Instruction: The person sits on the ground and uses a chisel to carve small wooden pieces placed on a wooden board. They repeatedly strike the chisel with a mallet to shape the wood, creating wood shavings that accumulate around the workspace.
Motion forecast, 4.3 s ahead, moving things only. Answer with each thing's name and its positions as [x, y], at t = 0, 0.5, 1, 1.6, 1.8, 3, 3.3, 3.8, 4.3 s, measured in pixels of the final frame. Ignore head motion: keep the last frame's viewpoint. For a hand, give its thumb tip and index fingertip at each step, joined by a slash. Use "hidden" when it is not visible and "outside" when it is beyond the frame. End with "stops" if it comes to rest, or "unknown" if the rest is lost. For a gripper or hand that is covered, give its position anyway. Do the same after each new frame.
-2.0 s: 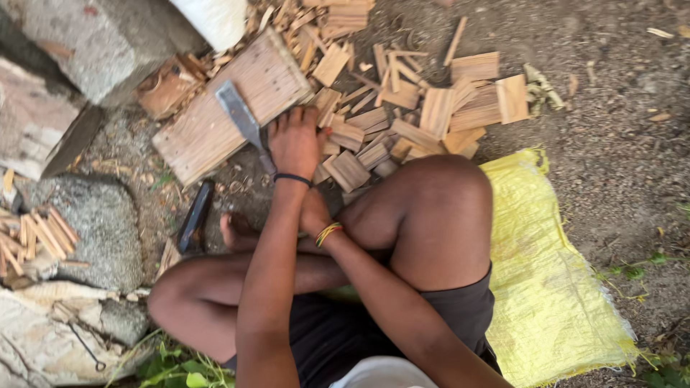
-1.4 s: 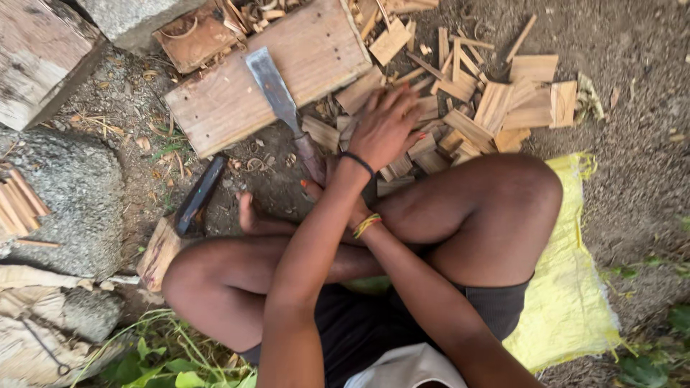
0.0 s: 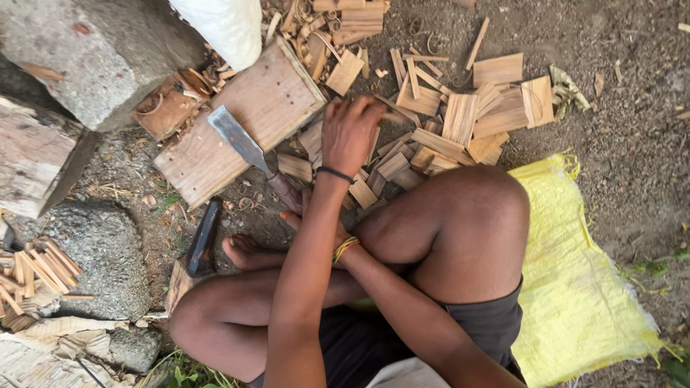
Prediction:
wide chisel with wooden handle: [267, 172] [267, 172] [262, 164] [283, 180] [274, 176] [268, 170] [264, 172] [273, 168] [261, 181]
short thin wood strip: hidden hidden hidden hidden [187, 196] [176, 166] [173, 172] [165, 158] [147, 159]
left hand: [378, 119]/[381, 110] [392, 101]/[394, 80] [410, 79]/[426, 74] [261, 174]/[262, 164] [201, 181]/[199, 171] [213, 162]/[194, 149] [215, 164]/[196, 152] [211, 150]/[197, 154] [263, 179]/[233, 146]
right hand: [283, 217]/[303, 196] [286, 220]/[302, 200] [288, 224]/[299, 208] [290, 213]/[304, 195] [287, 219]/[304, 208] [288, 211]/[303, 205] [284, 210]/[299, 204] [298, 208]/[310, 193] [290, 223]/[292, 184]

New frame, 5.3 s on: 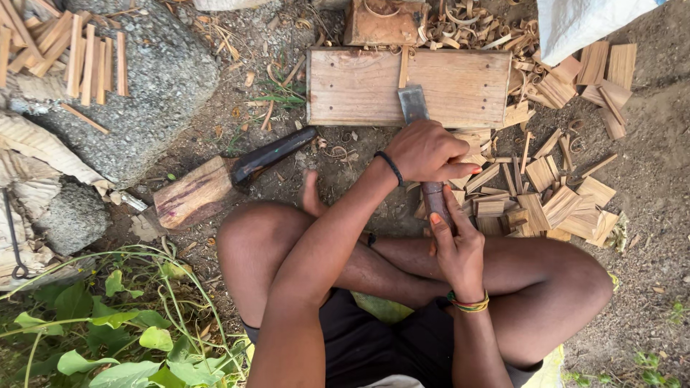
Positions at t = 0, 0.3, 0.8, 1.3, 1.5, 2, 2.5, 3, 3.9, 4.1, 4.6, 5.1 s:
wide chisel with wooden handle: [425, 164] [416, 162] [413, 157] [416, 140] [416, 127] [425, 124] [461, 157] [461, 164] [436, 166] [431, 167] [425, 164] [426, 164]
left hand: [478, 170]/[445, 164] [475, 142]/[456, 148] [472, 142]/[450, 146] [477, 127]/[444, 133] [477, 113]/[448, 119] [459, 113]/[443, 109] [397, 107]/[390, 65] [403, 99]/[392, 78] [464, 141]/[462, 99] [485, 162]/[468, 154] [480, 152]/[457, 150] [480, 151]/[453, 151]
right hand: [433, 215]/[447, 186] [415, 216]/[434, 187] [407, 211]/[427, 179] [408, 195]/[429, 164] [408, 182]/[428, 152] [418, 180]/[436, 153] [449, 212]/[470, 185] [451, 218]/[471, 192] [436, 221]/[453, 194] [431, 222]/[448, 195] stops

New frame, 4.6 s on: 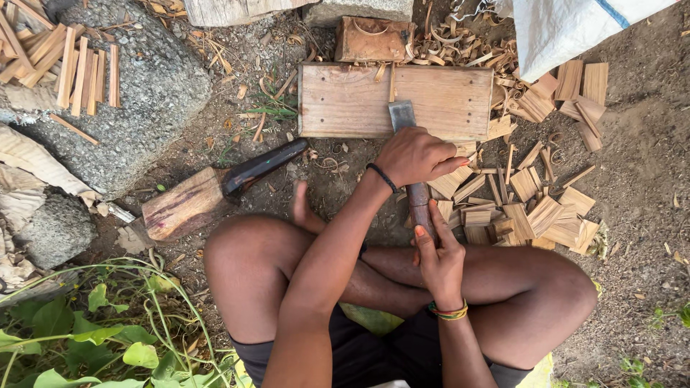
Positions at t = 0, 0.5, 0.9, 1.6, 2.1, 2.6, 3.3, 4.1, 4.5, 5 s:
wide chisel with wooden handle: [413, 175] [414, 175] [415, 174] [404, 170] [402, 143] [421, 156] [447, 176] [419, 182] [420, 179] [419, 176]
left hand: [465, 163]/[443, 162] [465, 162]/[439, 162] [464, 161]/[441, 160] [455, 156]/[432, 157] [453, 135]/[422, 136] [472, 141]/[448, 137] [384, 107]/[378, 88] [469, 174]/[450, 166] [469, 165]/[448, 165] [467, 163]/[446, 162]
right hand: [418, 228]/[432, 202] [419, 226]/[433, 201] [419, 226]/[433, 200] [404, 223]/[422, 196] [396, 192]/[416, 164] [419, 204]/[434, 179] [441, 229]/[460, 205] [425, 234]/[441, 208] stops

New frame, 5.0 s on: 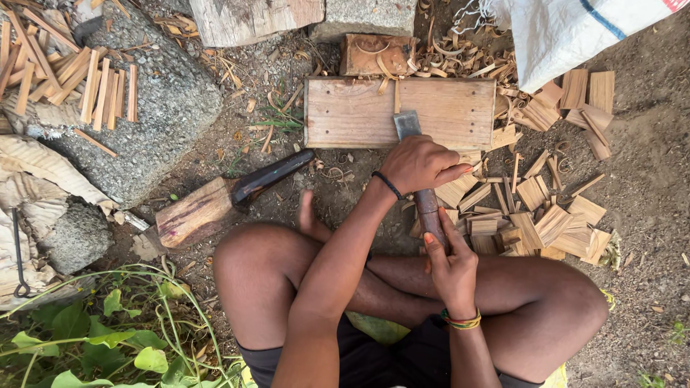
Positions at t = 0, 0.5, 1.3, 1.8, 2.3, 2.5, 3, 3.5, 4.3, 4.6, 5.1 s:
wide chisel with wooden handle: [420, 182] [419, 181] [407, 168] [414, 153] [469, 170] [459, 182] [446, 180] [440, 183] [418, 184] [416, 181] [415, 152]
short thin wood strip: [397, 95] [397, 95] [397, 95] [397, 95] [383, 94] [390, 96] [392, 96] stops
left hand: [468, 169]/[448, 167] [467, 167]/[445, 168] [457, 153]/[429, 154] [451, 131]/[439, 125] [394, 127]/[386, 103] [389, 123]/[379, 99] [393, 121]/[386, 103] [411, 124]/[389, 83] [462, 173]/[439, 173] [457, 165]/[435, 167] [445, 136]/[440, 126]
right hand: [426, 235]/[442, 208] [426, 234]/[441, 209] [407, 220]/[424, 194] [413, 201]/[428, 177] [455, 224]/[476, 202] [451, 235]/[470, 212] [440, 233]/[457, 210] [438, 235]/[456, 210] [424, 238]/[439, 211] [421, 235]/[436, 209] [414, 203]/[426, 183]

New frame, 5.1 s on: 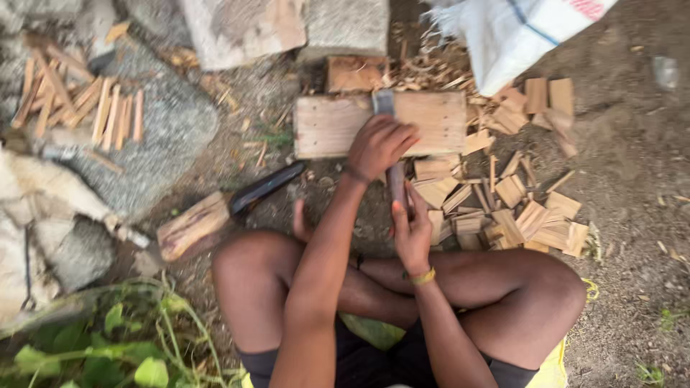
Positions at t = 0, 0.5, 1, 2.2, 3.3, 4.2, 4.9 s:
wide chisel with wooden handle: [392, 156] [459, 160] [413, 158] [411, 161] [396, 155] [390, 167] [392, 171]
short thin wood strip: [370, 107] [370, 107] [345, 149] hidden hidden hidden hidden
long thin wood strip: [560, 181] [560, 181] [560, 181] hidden [583, 175] [351, 123] [353, 98]
left hand: [418, 139]/[413, 131] [378, 128]/[351, 108] [329, 151]/[327, 143] [212, 192]/[202, 193] [582, 184]/[576, 166] [359, 129]/[344, 128] [364, 98]/[339, 102]
right hand: [396, 204]/[406, 185] [446, 205]/[460, 191] [406, 203]/[418, 187] [394, 199]/[416, 188] [385, 205]/[395, 197] [367, 204]/[378, 205] [366, 208]/[376, 210]

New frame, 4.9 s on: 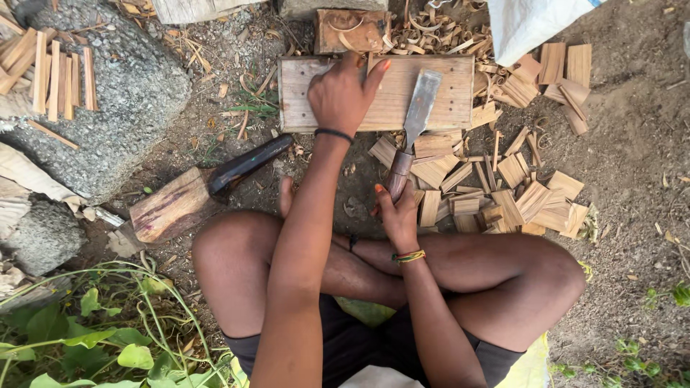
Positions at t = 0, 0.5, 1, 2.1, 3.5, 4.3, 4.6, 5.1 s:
wide chisel with wooden handle: [409, 147] [417, 149] [422, 152] [397, 167] [440, 163] [434, 164] [427, 163] [422, 164]
long thin wood strip: [370, 63] [367, 75] [372, 71] [373, 73] [374, 76] [367, 62] [368, 64] [371, 76]
left hand: [382, 63]/[353, 67] [365, 108]/[358, 87] [371, 98]/[365, 77] [443, 153]/[428, 151] [355, 75]/[379, 72] [376, 63]/[359, 75] [378, 62]/[350, 70] [389, 106]/[365, 68]
right hand: [379, 186]/[388, 188] [408, 204]/[414, 190] [410, 210]/[431, 184] [407, 221]/[418, 192] [432, 222]/[450, 194] [427, 218]/[443, 192] [423, 215]/[439, 189] [419, 217]/[435, 191]

